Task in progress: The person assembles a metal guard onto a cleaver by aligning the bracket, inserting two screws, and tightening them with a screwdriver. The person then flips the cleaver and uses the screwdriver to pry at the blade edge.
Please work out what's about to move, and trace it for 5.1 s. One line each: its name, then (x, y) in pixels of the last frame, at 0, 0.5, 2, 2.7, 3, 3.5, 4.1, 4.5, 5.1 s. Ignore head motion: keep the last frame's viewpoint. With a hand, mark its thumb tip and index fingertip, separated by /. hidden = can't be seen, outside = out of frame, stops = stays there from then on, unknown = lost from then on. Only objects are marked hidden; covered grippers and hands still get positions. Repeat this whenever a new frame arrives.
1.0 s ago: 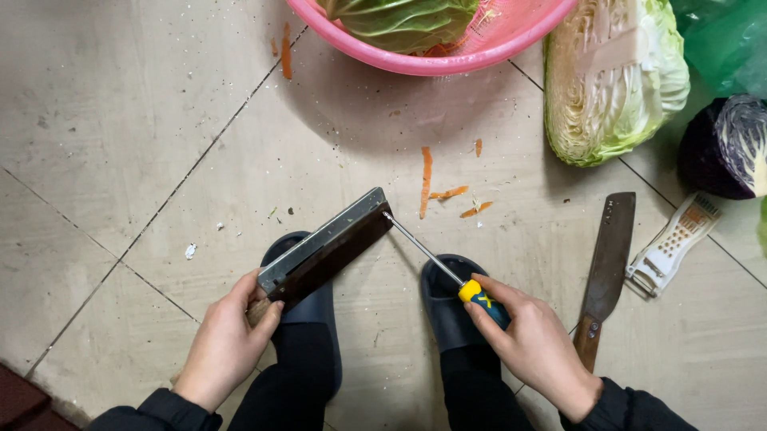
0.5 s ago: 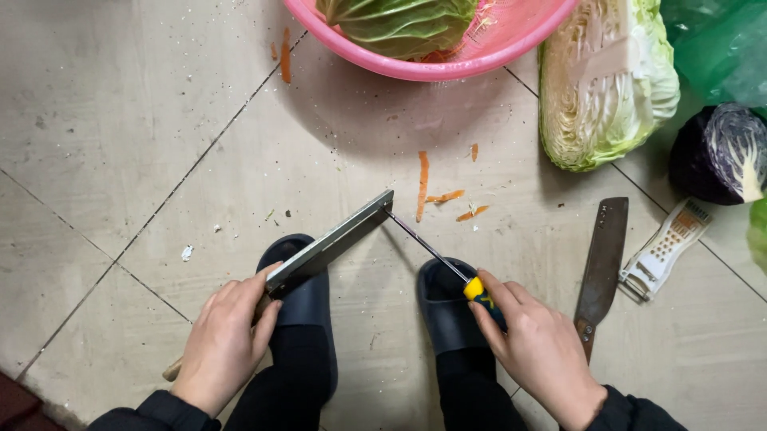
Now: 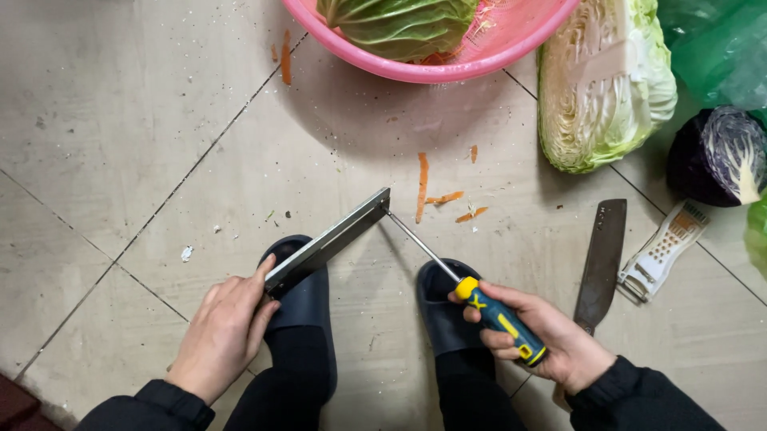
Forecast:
cleaver with metal guard: (326, 245) (327, 249) (301, 308) (243, 323) (237, 345) (237, 345) (224, 346) (224, 344) (228, 354)
yellow and blue screwdriver: (460, 283) (457, 298) (424, 315) (403, 322) (423, 325) (435, 342) (433, 340) (431, 340) (404, 338)
left hand: (274, 304)/(270, 256) (274, 312)/(273, 263) (307, 303)/(302, 293) (236, 329)/(236, 316) (222, 358)/(232, 341) (223, 352)/(237, 333) (214, 339)/(232, 315) (214, 332)/(235, 308) (201, 324)/(227, 301)
right hand: (488, 288)/(461, 303) (468, 332)/(468, 329) (456, 335)/(442, 311) (446, 353)/(437, 308) (470, 347)/(459, 302) (490, 370)/(485, 330) (504, 375)/(477, 339) (503, 357)/(465, 351) (459, 387)/(435, 332)

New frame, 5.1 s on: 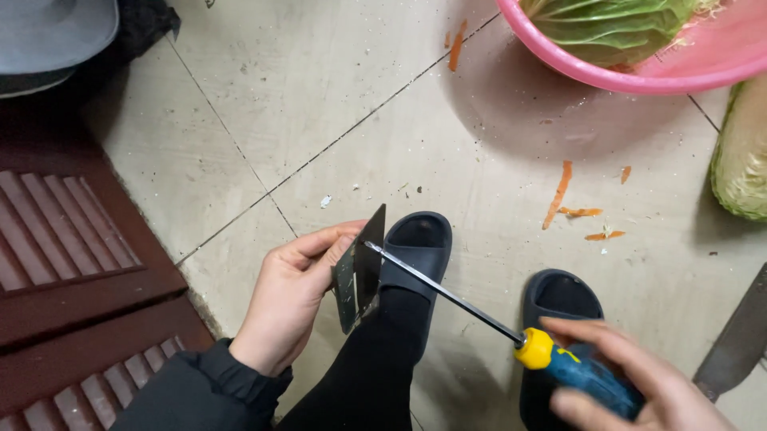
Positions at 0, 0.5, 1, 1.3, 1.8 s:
cleaver with metal guard: (358, 275) (372, 278) stops
yellow and blue screwdriver: (509, 334) (529, 343) (529, 357) stops
left hand: (347, 240)/(367, 231) (369, 243)/(390, 231) (372, 244)/(393, 234) stops
right hand: (562, 407)/(548, 340) (581, 423)/(580, 361) (594, 430)/(577, 378) (605, 421)/(575, 382) (611, 402)/(564, 391)

